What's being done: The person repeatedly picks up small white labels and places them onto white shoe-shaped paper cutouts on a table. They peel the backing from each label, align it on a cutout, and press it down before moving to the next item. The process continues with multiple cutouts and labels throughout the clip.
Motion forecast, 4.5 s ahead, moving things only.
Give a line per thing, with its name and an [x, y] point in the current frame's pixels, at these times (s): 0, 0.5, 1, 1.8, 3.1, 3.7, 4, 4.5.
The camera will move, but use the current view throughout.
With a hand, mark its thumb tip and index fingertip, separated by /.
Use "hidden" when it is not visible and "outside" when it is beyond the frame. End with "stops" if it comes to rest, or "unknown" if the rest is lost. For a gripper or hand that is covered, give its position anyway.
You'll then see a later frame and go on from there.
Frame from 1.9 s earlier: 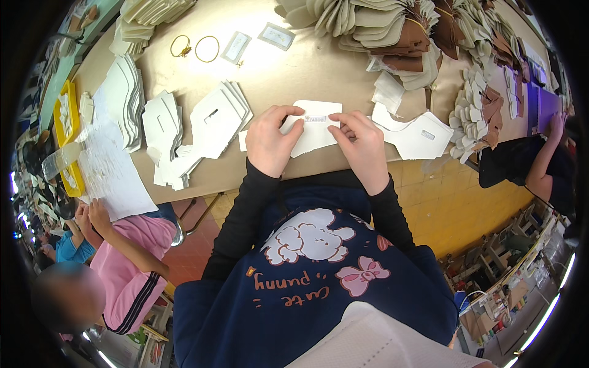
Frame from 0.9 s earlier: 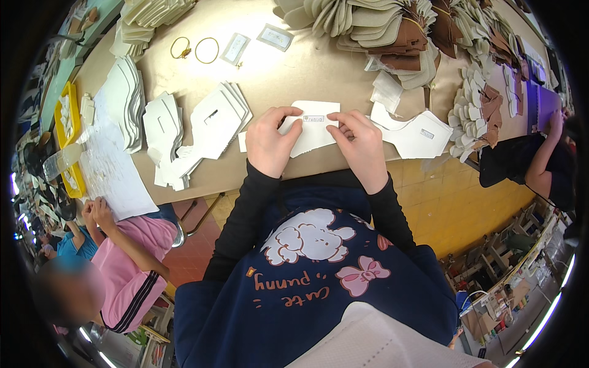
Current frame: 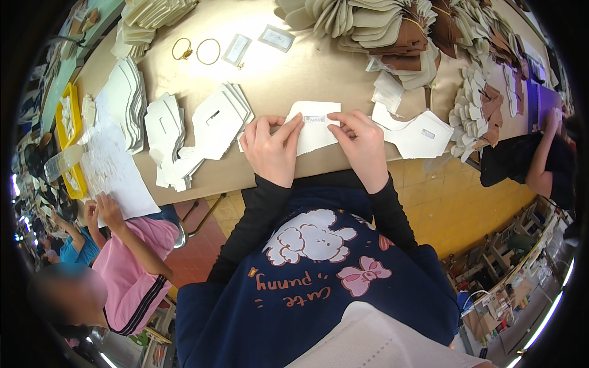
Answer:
white shoe-shaped cutout: [314, 132] [318, 133] [312, 130] [314, 125] [424, 137] stops
small white printed label: [315, 119] [315, 119] [315, 119] [315, 119] [437, 134] stops
small white printed label: [276, 38] [276, 38] [276, 38] [276, 38] [276, 38] [272, 38] [280, 53] [305, 117]
left hand: [297, 126]/[297, 117] [299, 142]/[309, 119] [299, 150]/[318, 124] [312, 142]/[317, 122] [206, 117]/[190, 101] [222, 126]/[207, 110] [221, 121]/[199, 106] [290, 116]/[291, 112]
right hand: [332, 128]/[332, 118] [332, 127]/[329, 114] [334, 129]/[331, 121] [329, 134]/[319, 109] [443, 139]/[448, 132] [279, 62]/[282, 36] [283, 64]/[283, 43] [316, 115]/[313, 115]

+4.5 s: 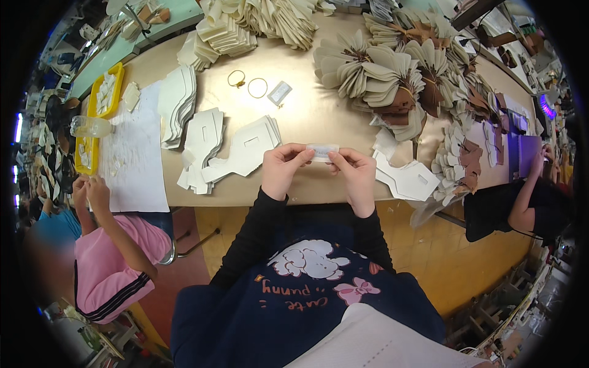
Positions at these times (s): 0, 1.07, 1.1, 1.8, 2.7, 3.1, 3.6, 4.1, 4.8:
white shoe-shaped cutout: [249, 150] [252, 149] [252, 148] [317, 176] [316, 170] stops
small white printed label: [322, 153] [319, 164] stops
left hand: [311, 151]/[311, 149] [250, 153]/[230, 136] [251, 153]/[231, 136] [304, 169]/[301, 161] stops
right hand: [330, 153]/[327, 154] [347, 168]/[347, 164] [347, 167]/[347, 164] [338, 173]/[339, 160] [336, 171]/[337, 167] [336, 171]/[336, 167] [336, 171]/[336, 166] [335, 172]/[332, 164] [331, 171]/[330, 159]

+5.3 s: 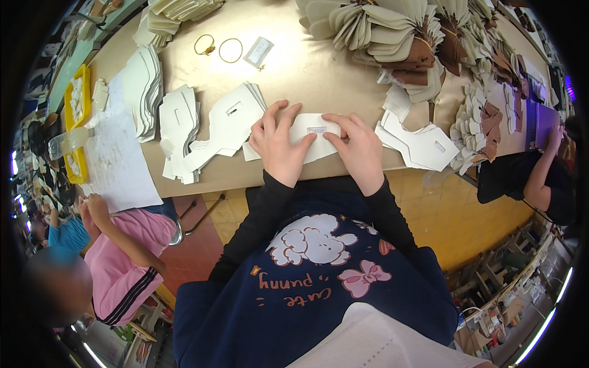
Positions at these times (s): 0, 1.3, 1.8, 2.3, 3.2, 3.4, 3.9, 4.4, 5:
white shoe-shaped cutout: [317, 143] [318, 152] [315, 154] [322, 162] [324, 168] [322, 170] [363, 146] [420, 143] [420, 142]
small white printed label: [317, 130] [320, 139] [318, 140] [327, 148] [328, 153] [327, 157] [375, 139] [431, 142] [430, 141]
left hand: [313, 138]/[297, 109] [308, 133]/[297, 116] [302, 133]/[286, 117] [310, 142]/[288, 117] [311, 143]/[314, 142] [309, 145]/[314, 143] [274, 117]/[282, 103] [202, 116]/[196, 105] [209, 114]/[202, 102]
right hand: [329, 137]/[328, 116] [330, 136]/[323, 140] [344, 137]/[333, 144] [351, 142]/[343, 148] [339, 146]/[332, 147] [343, 146]/[331, 148] [397, 138]/[382, 140] [452, 151]/[449, 147] [460, 156]/[456, 150]

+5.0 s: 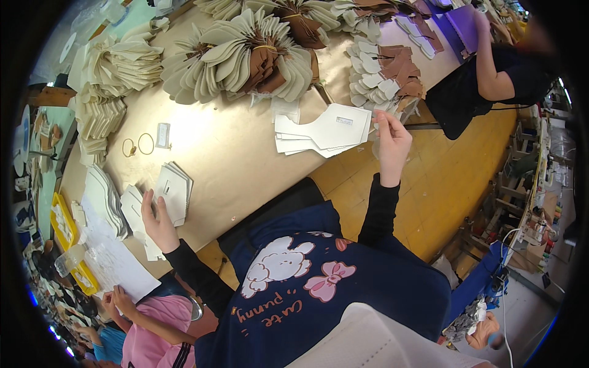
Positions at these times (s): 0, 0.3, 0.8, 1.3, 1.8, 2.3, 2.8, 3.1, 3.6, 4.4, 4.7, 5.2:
white shoe-shaped cutout: [335, 128] [335, 128] [336, 128] [329, 131] [251, 197] [246, 180] [246, 180] [253, 179] [255, 178] [254, 178] [255, 179] [249, 179]
small white printed label: [344, 121] [344, 121] [346, 120] [340, 125] [250, 189] [248, 170] stops
left hand: [158, 198]/[150, 192] [163, 199]/[150, 193] [170, 199]/[158, 190] [171, 198]/[159, 190] [214, 194]/[203, 179] [233, 182]/[223, 172] [234, 181]/[224, 171] [239, 188]/[235, 176] [246, 196]/[247, 177] [244, 196]/[242, 175] [244, 196]/[241, 175] [198, 202]/[184, 189]
right hand: [380, 115]/[376, 111] [377, 114]/[373, 111] [374, 118]/[373, 113] [356, 123]/[358, 120] [270, 182]/[266, 170] [259, 192]/[249, 177] [256, 194]/[247, 175] [270, 187]/[266, 169] [271, 183]/[265, 168] [269, 180]/[264, 167] [268, 181]/[264, 167] [273, 174]/[268, 146]

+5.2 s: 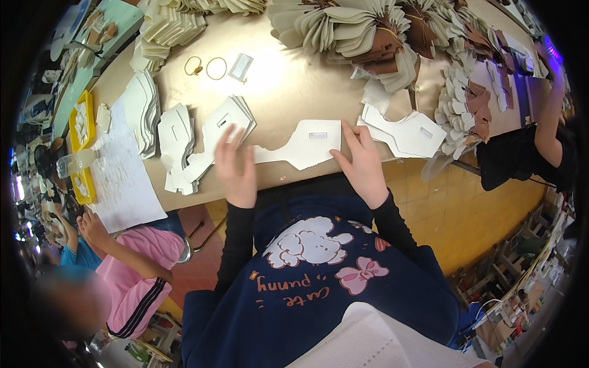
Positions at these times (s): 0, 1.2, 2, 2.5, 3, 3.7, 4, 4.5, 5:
white shoe-shaped cutout: [311, 145] [309, 147] [415, 132] [421, 131] [394, 121] [397, 121] [384, 125] [389, 129] [429, 134]
small white printed label: [318, 135] [315, 137] [389, 128] [429, 125] [392, 115] [393, 114] [396, 117] [400, 120] [431, 129]
small stack of white labels: [375, 94] [375, 94] [375, 94] [378, 100] [338, 135] [337, 114] [358, 93] stops
small translucent white label: hidden hidden hidden hidden hidden [325, 116] [328, 118] [320, 119] [308, 121]
left hand: [249, 148]/[240, 129] [221, 133]/[207, 123] [223, 130]/[208, 118] [224, 128]/[209, 117] [325, 143]/[318, 118] [324, 126]/[316, 107] [321, 124]/[317, 113] [312, 121]/[302, 109] [300, 123]/[301, 117]
right hand: [337, 151]/[344, 122] [338, 139]/[340, 125] [430, 125]/[435, 113] [378, 105]/[384, 98] [347, 133]/[344, 127] [337, 118]/[340, 98] [386, 101]/[398, 86] [410, 128]/[423, 111] [392, 124]/[406, 106]

